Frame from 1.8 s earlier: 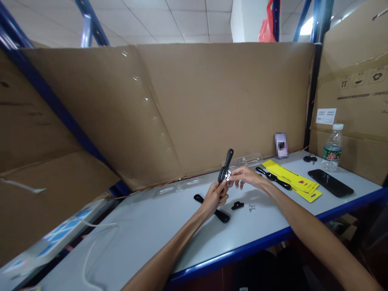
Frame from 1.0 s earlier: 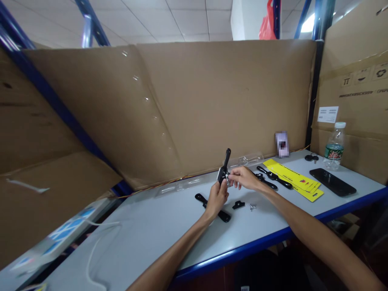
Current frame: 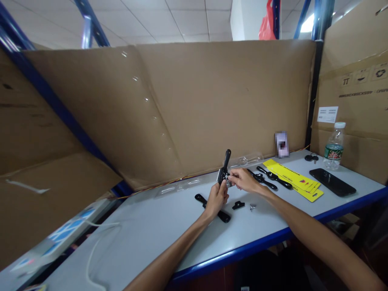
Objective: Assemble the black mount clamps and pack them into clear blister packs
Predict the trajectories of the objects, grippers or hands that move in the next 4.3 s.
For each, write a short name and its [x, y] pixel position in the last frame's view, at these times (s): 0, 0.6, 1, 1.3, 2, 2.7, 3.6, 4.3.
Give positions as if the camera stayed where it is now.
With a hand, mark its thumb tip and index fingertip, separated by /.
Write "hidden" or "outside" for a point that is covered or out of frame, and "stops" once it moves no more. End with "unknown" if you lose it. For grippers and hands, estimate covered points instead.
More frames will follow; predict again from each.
black two-handled clamp: [222, 175] [221, 174] [223, 175] [223, 175] [226, 176] [219, 174] [251, 179] [250, 181]
left hand: [228, 179]/[223, 192] [228, 177]/[223, 188] [229, 178]/[224, 189] [230, 179]/[225, 190] [224, 185]/[226, 186] [226, 177]/[224, 186] [205, 191]/[209, 189] [205, 209]/[204, 206]
right hand: [229, 178]/[232, 182] [227, 177]/[226, 173] [226, 178]/[228, 177] [226, 176]/[227, 178] [231, 175]/[228, 181] [225, 173]/[227, 180] [250, 177]/[251, 177] [230, 189]/[228, 186]

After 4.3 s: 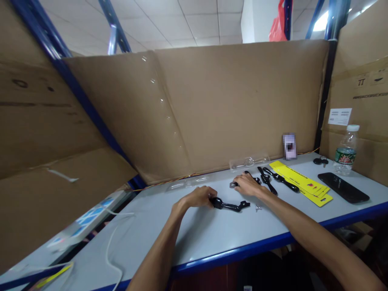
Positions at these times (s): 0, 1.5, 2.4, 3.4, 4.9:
black two-handled clamp: [217, 203] [221, 176] [229, 180] [234, 178] [231, 180]
small flat metal plate: [233, 185] [243, 175] [234, 178] [236, 178] [231, 179]
left hand: [211, 206]/[210, 203] [219, 175]/[226, 175] [229, 176]/[229, 186] [238, 181]/[235, 188] [236, 183]/[234, 187]
right hand: [236, 188]/[234, 185] [239, 173]/[243, 176] [232, 179]/[238, 178] [230, 179]/[236, 179] [246, 208]/[248, 199]

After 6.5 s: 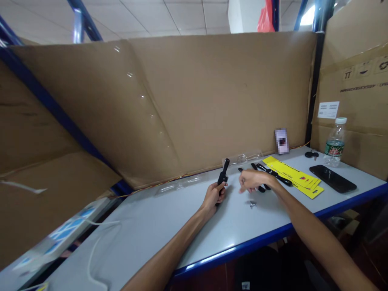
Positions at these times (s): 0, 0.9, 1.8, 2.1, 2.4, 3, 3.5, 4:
black two-handled clamp: [222, 179] [225, 180] [225, 183] [226, 184] [226, 186] stops
small silver screws: [252, 205] hidden hidden hidden [231, 185] [231, 186] [232, 186] hidden
left hand: [229, 181]/[226, 186] [231, 182]/[228, 186] [232, 184]/[226, 188] [231, 186]/[228, 190] [230, 185]/[231, 191] stops
right hand: [238, 195]/[245, 191] [246, 187]/[243, 189] [233, 184]/[227, 183] [234, 184]/[229, 183] [231, 183]/[227, 182] [228, 183]/[230, 185] [230, 182]/[230, 184] [226, 180]/[231, 186]

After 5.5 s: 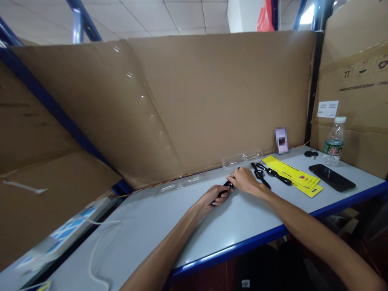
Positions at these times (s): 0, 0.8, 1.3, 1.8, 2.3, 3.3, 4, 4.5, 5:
black two-handled clamp: [228, 185] [228, 186] [225, 175] [223, 174] stops
left hand: [231, 187]/[231, 192] [230, 188]/[231, 191] [230, 180]/[228, 182] [227, 177]/[228, 184] [226, 177]/[228, 185] [226, 178]/[226, 187] stops
right hand: [226, 178]/[232, 182] [227, 178]/[233, 182] [235, 165]/[236, 171] [229, 171]/[231, 177] [230, 171]/[231, 178] [230, 176]/[230, 181] [230, 176]/[229, 181] [225, 175]/[227, 177] [226, 173]/[226, 183]

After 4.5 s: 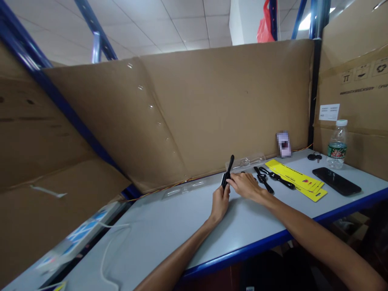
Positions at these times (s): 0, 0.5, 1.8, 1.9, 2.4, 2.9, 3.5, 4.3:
black two-handled clamp: [226, 179] [225, 179] [245, 189] stops
clear plastic blister pack: [186, 188] [186, 188] [186, 188] [186, 188] [189, 190] [188, 186] [167, 167] [203, 185]
left hand: [231, 182]/[228, 193] [230, 183]/[228, 193] [208, 182]/[209, 181] [199, 185]/[200, 179] [197, 188]/[195, 184] [195, 185]/[189, 180] [165, 173]/[171, 168] [193, 175]/[208, 176]
right hand: [228, 179]/[231, 181] [229, 177]/[229, 187] [241, 180]/[245, 183] [242, 176]/[246, 180] [247, 171]/[249, 174] [245, 171]/[247, 175] [241, 192]/[247, 185] [250, 193]/[250, 190]

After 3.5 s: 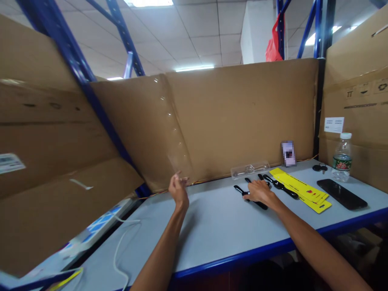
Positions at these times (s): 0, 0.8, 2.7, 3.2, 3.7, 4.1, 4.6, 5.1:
black two-handled clamp: [249, 196] [247, 194] [231, 182] [229, 184] [241, 188] [236, 196] [243, 173] [231, 187]
clear plastic blister pack: [178, 170] [209, 189] [225, 188] [224, 189] [224, 206] [226, 211] [222, 191] [224, 195]
left hand: [176, 175]/[181, 171] [201, 179]/[214, 181] [219, 180]/[228, 180] [219, 181]/[227, 182] [228, 184]/[238, 188] [232, 187]/[241, 195] [216, 181]/[224, 181] [223, 183]/[231, 183]
right hand: [244, 198]/[251, 192] [253, 200]/[254, 198] [234, 188]/[236, 191] [232, 190]/[232, 188] [246, 166]/[246, 177] [240, 179]/[244, 182] [256, 167]/[258, 168] [226, 193]/[232, 190]

